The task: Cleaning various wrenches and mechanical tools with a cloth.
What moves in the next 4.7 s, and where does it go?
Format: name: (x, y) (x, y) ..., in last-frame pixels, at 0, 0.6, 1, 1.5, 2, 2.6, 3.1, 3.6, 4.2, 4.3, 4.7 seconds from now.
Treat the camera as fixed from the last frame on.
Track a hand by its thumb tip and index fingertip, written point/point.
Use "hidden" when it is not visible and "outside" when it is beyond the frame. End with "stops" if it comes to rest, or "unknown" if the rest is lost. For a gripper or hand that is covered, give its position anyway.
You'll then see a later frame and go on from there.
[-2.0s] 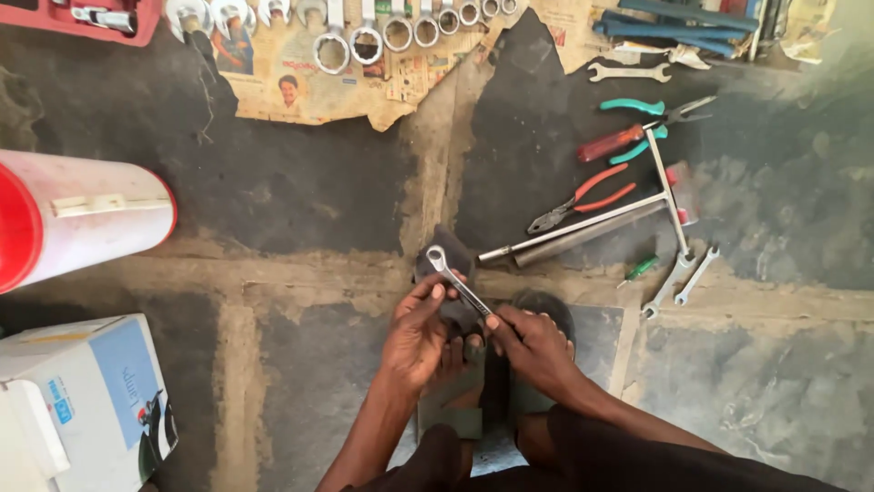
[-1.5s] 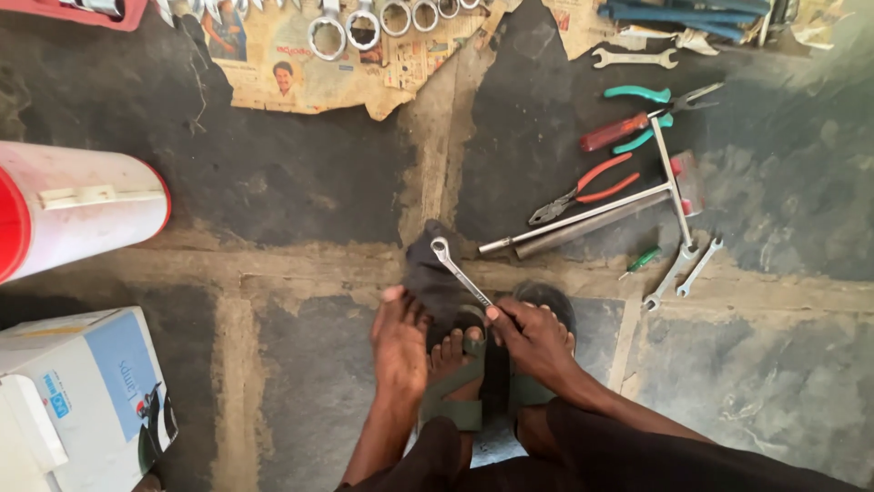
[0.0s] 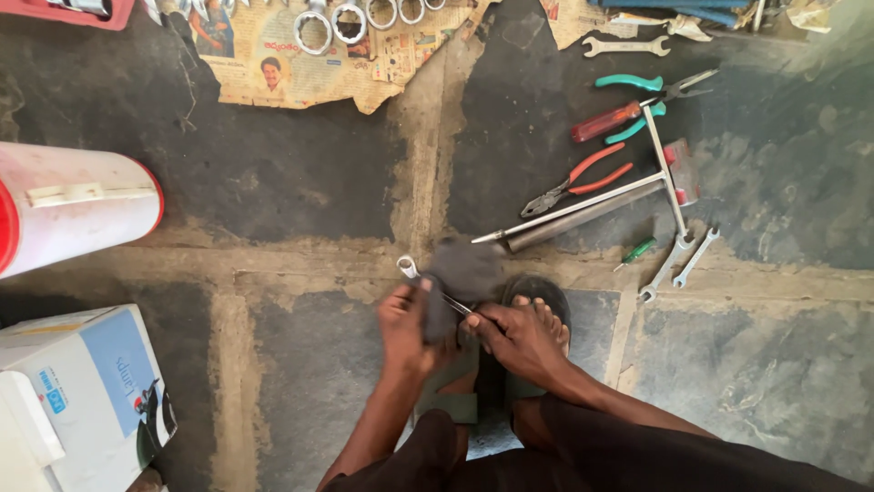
silver ring wrench: (451, 301) (452, 304) (453, 301) (460, 305) (460, 314) (478, 299) (488, 300) (485, 295) (477, 307) (476, 308) (499, 269)
dark grey cloth: (457, 280) (446, 281) (452, 276) (403, 273) (415, 270) (431, 269) (418, 275) (396, 255) (412, 238) (413, 237) (408, 269)
left hand: (431, 286)/(434, 295) (408, 288)/(420, 303) (415, 277)/(421, 284) (367, 275)/(384, 288) (399, 290)/(402, 280) (439, 291)/(429, 284) (406, 294)/(405, 280) (359, 313)/(377, 242) (402, 290)/(370, 232) (409, 286)/(373, 234) (411, 295)/(391, 250)
right hand: (471, 319)/(476, 332) (474, 322)/(475, 327) (475, 318)/(475, 322) (483, 323)/(491, 335) (482, 329)/(495, 339) (520, 302)/(520, 295) (508, 310)/(512, 306) (508, 303)/(516, 304) (498, 315)/(512, 320) (495, 317)/(509, 321) (495, 302)/(491, 295)

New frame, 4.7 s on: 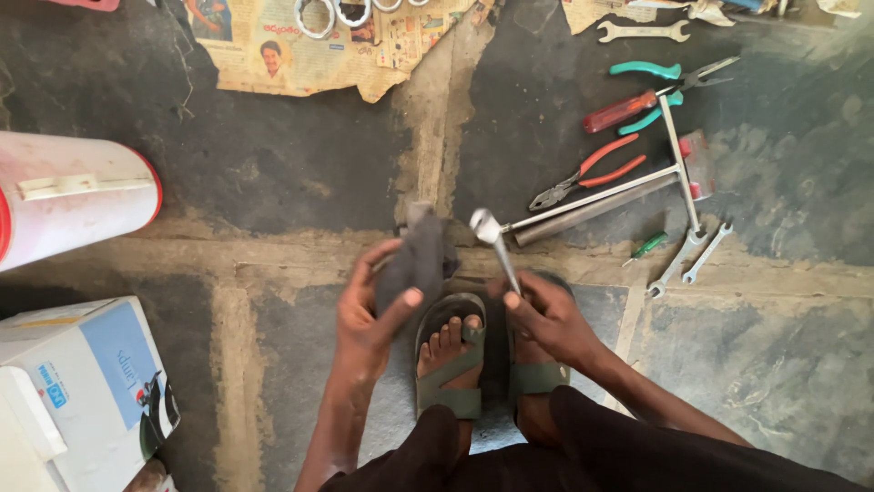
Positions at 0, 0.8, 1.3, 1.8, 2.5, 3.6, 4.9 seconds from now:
silver ring wrench: (507, 267) (479, 219) (480, 298) (475, 305) (488, 286) (478, 297) (468, 291)
dark grey cloth: (414, 265) (450, 273) (441, 281) (435, 279) (418, 232) (399, 241) (433, 251)
left hand: (417, 293)/(396, 245) (454, 299)/(459, 282) (416, 278)/(438, 277) (435, 307)/(448, 297) (434, 275)/(433, 260) (387, 283)/(384, 270) (399, 263)/(404, 259)
right hand: (502, 300)/(497, 292) (479, 281)/(472, 264) (498, 312)/(497, 335) (498, 335)/(500, 368) (514, 314)/(520, 339) (505, 324)/(505, 360) (494, 312)/(502, 332)

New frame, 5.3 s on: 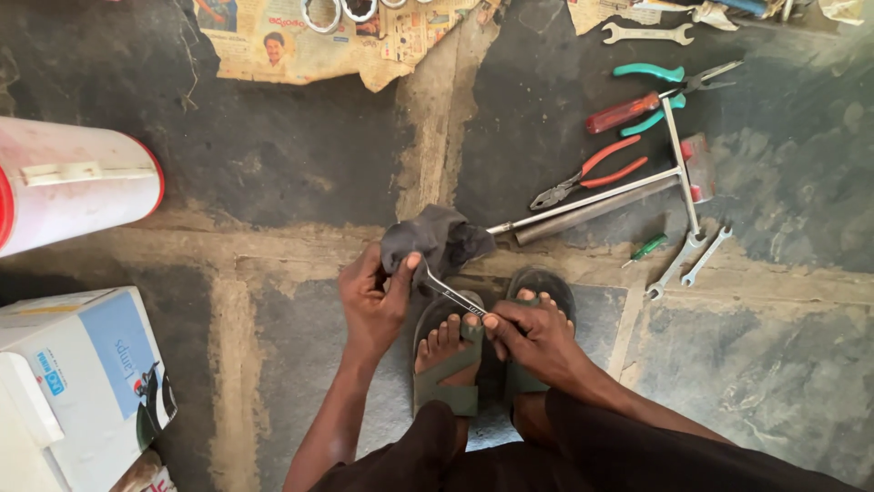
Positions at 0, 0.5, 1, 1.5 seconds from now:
silver ring wrench: (462, 299) (463, 284) (441, 271) (468, 221)
dark grey cloth: (434, 243) (451, 258) (431, 240) (501, 271)
left hand: (413, 255)/(411, 257) (436, 257)/(452, 267) (385, 221)/(396, 244) (495, 274)/(504, 282)
right hand: (485, 318)/(497, 337) (480, 309)/(481, 334) (480, 307)/(483, 292) (532, 304)/(526, 250)

